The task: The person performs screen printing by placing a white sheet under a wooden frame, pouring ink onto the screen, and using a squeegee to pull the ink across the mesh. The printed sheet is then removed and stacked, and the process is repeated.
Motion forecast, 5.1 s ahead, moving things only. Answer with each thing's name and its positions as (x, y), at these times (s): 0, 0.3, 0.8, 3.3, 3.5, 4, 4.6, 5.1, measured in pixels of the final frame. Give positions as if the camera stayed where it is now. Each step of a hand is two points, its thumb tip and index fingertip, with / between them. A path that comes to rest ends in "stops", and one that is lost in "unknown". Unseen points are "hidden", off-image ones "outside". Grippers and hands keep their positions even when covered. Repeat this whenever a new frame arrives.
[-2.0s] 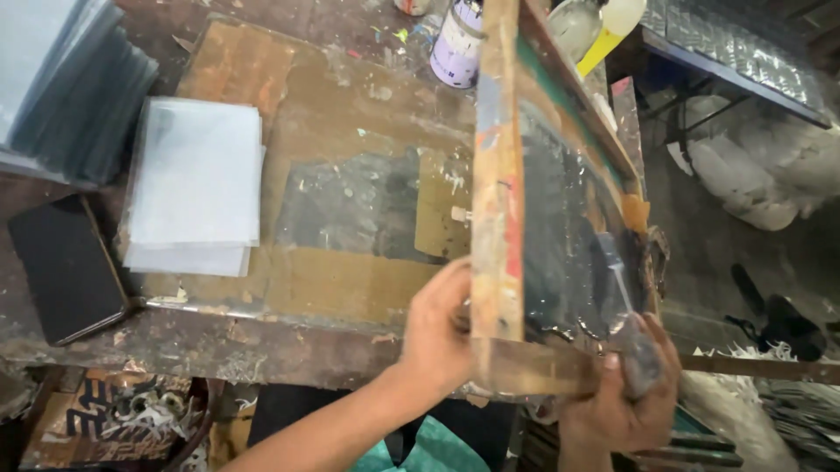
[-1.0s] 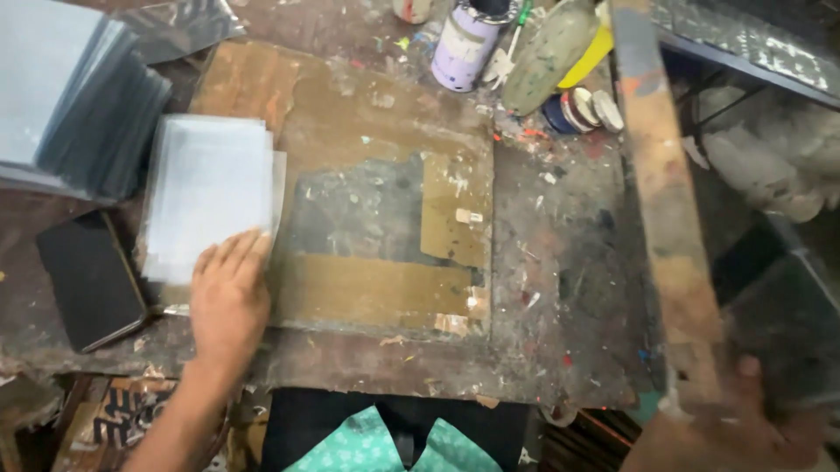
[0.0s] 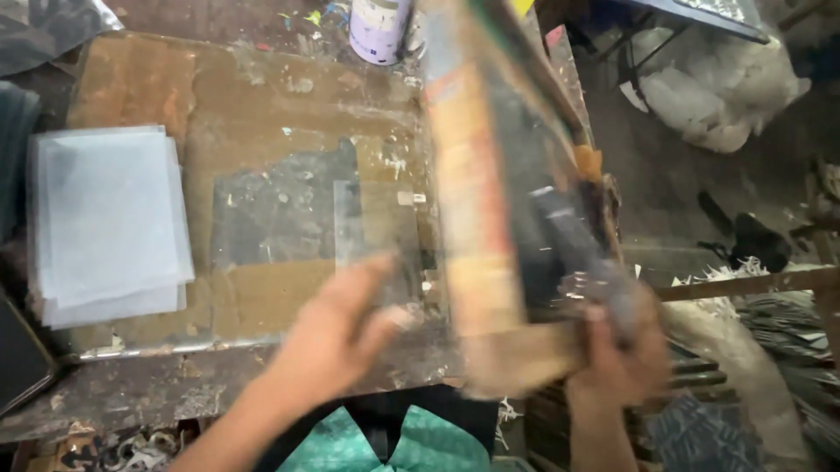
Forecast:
wooden screen printing frame: (518, 203) (440, 221) (453, 230) (610, 184) (568, 177) (617, 204) (618, 220) (469, 209)
flat squeegee: (580, 256) (493, 280) (373, 208) (716, 263) (686, 256) (729, 273) (716, 265) (523, 266)
clear plastic sheet: hidden hidden hidden (171, 232) (159, 239) (268, 210) (379, 239) hidden
left hand: (400, 323)/(392, 260) (299, 277)/(285, 253) (359, 226)/(350, 201) (189, 300)/(180, 275) (173, 285)/(171, 269) (299, 281)/(312, 258) (444, 330)/(428, 263) (326, 285)/(320, 230)
right hand: (594, 310)/(612, 297) (517, 298)/(509, 279) (402, 228)/(388, 206) (703, 334)/(718, 335) (673, 313)/(677, 305) (697, 413)/(699, 398) (688, 385)/(702, 368) (542, 287)/(543, 262)

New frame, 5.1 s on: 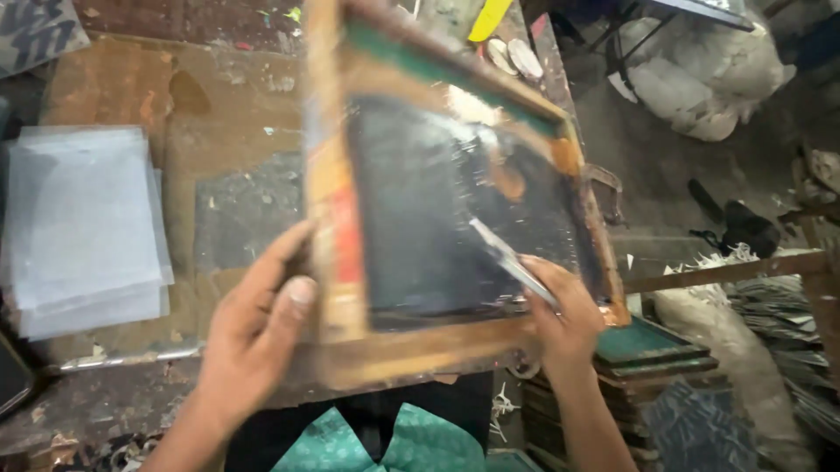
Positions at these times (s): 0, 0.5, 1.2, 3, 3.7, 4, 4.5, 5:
wooden screen printing frame: (459, 210) (446, 232) (440, 214) hidden (575, 213) (589, 224) (439, 222) (448, 231)
flat squeegee: (514, 266) (406, 297) (378, 340) hidden (691, 267) (707, 268) (487, 275) (370, 233)
clear plastic sheet: hidden hidden hidden (172, 217) (369, 181) (371, 245) hidden hidden
left hand: (313, 289)/(307, 232) (316, 267)/(295, 246) (343, 379)/(353, 342) (166, 291)/(161, 281) (429, 268)/(410, 217) (437, 359)/(421, 291) (290, 279)/(293, 252) (339, 234)/(329, 208)
right hand: (534, 288)/(534, 262) (437, 304)/(424, 282) (417, 362)/(388, 331) unknown

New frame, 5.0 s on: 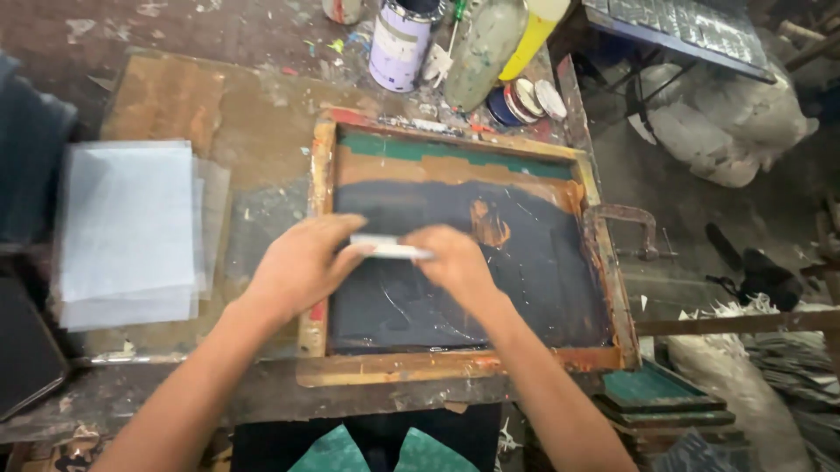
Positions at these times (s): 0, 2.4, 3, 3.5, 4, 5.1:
wooden screen printing frame: (466, 252) (629, 188) (606, 233) (506, 224) (466, 246) (461, 241)
flat squeegee: (390, 248) (739, 291) (719, 305) (540, 298) (415, 311) (418, 338)
clear plastic sheet: hidden (206, 205) (386, 224) (370, 237) hidden hidden
left hand: (361, 248)/(353, 221) (217, 266)/(211, 254) (445, 316)/(425, 256) (359, 301)/(359, 238) (324, 275)/(311, 262) (316, 316)/(296, 286)
right hand: (420, 269)/(409, 247) (702, 397)/(757, 406) (709, 358)/(730, 338) (561, 323)/(565, 297) (444, 326)/(431, 304) (448, 363)/(436, 336)

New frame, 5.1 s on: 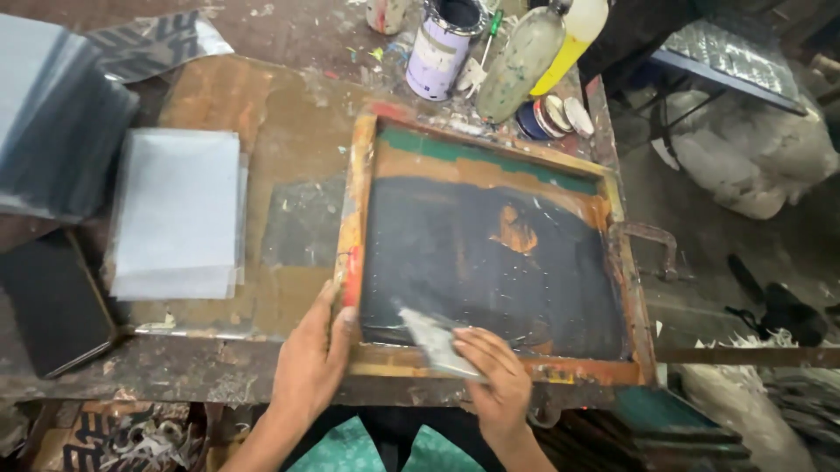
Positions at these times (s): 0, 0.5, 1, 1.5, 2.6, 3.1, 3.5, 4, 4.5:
wooden screen printing frame: (488, 256) (571, 221) hidden hidden (532, 225) (481, 250) (472, 250) (472, 230) (482, 237)
flat squeegee: (440, 344) (668, 330) hidden hidden (592, 294) (496, 216) (541, 322) (502, 265) (510, 275)
clear plastic sheet: hidden (502, 289) (328, 69) (319, 32) stops
clear plastic sheet: hidden hidden hidden (286, 229) (442, 227) stops
left hand: (348, 313)/(330, 284) (488, 303)/(484, 286) (285, 147)/(265, 130) (274, 290)/(278, 265) (388, 275)/(390, 231) (345, 261)/(345, 244) (353, 263)/(346, 241) (359, 246)/(349, 228) (356, 262)/(348, 239)
right hand: (466, 371)/(458, 343) (650, 374)/(680, 341) unknown

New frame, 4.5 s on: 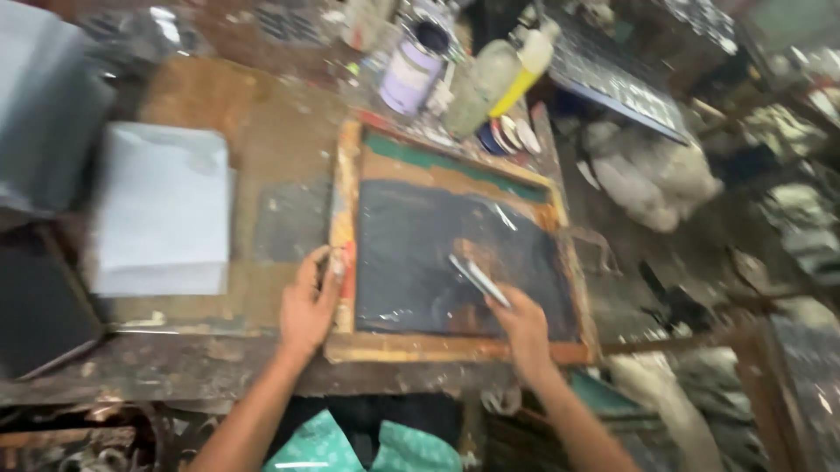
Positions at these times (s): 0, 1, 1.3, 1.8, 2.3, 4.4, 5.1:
wooden screen printing frame: (453, 246) (635, 255) (476, 254) (465, 265) (462, 255) (588, 245) (582, 272)
flat squeegee: (479, 282) (723, 297) (515, 289) (411, 313) (391, 293) (671, 305) (679, 329)
clear plastic sheet: hidden hidden hidden hidden hidden (247, 235) (393, 275)
left hand: (335, 271)/(325, 250) (473, 352)/(470, 291) (351, 271)/(356, 245) (349, 274)/(333, 253) (373, 324)/(374, 295) (255, 296)/(268, 260) (442, 386)/(435, 319)
right hand: (490, 305)/(490, 290) (590, 326)/(607, 311) (534, 314)/(536, 294) (439, 325)/(430, 304) (420, 324)/(405, 300) (663, 421)/(666, 417) (662, 380)/(672, 365)

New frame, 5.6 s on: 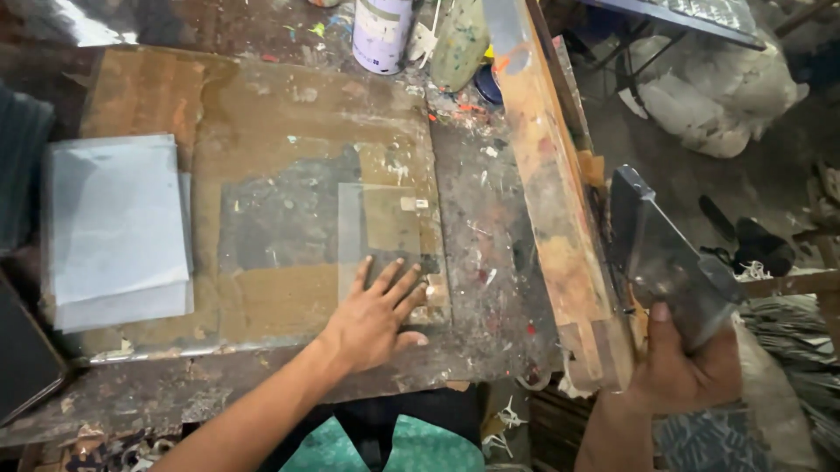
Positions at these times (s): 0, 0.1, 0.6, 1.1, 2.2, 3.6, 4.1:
wooden screen printing frame: (558, 197) (558, 202) (496, 202) (447, 232) (439, 237) (600, 185) (590, 220)
flat squeegee: (672, 260) (675, 262) (555, 266) (427, 323) (390, 336) (707, 265) (700, 287)
clear plastic sheet: (381, 246) (379, 248) (39, 49) stops
clear plastic sheet: hidden hidden hidden hidden hidden (160, 231) (362, 199)
left hand: (423, 339)/(422, 288) (425, 342)/(423, 282) (380, 308)/(372, 243) (314, 286)/(290, 271) (310, 315)/(284, 285) (190, 297)/(165, 266) (423, 287)/(401, 237)
right hand: (665, 308)/(686, 287) (666, 310)/(679, 294) (571, 294)/(586, 279) (453, 337)/(440, 316) (427, 355)/(407, 328) (684, 322)/(693, 307) (681, 336)/(693, 322)

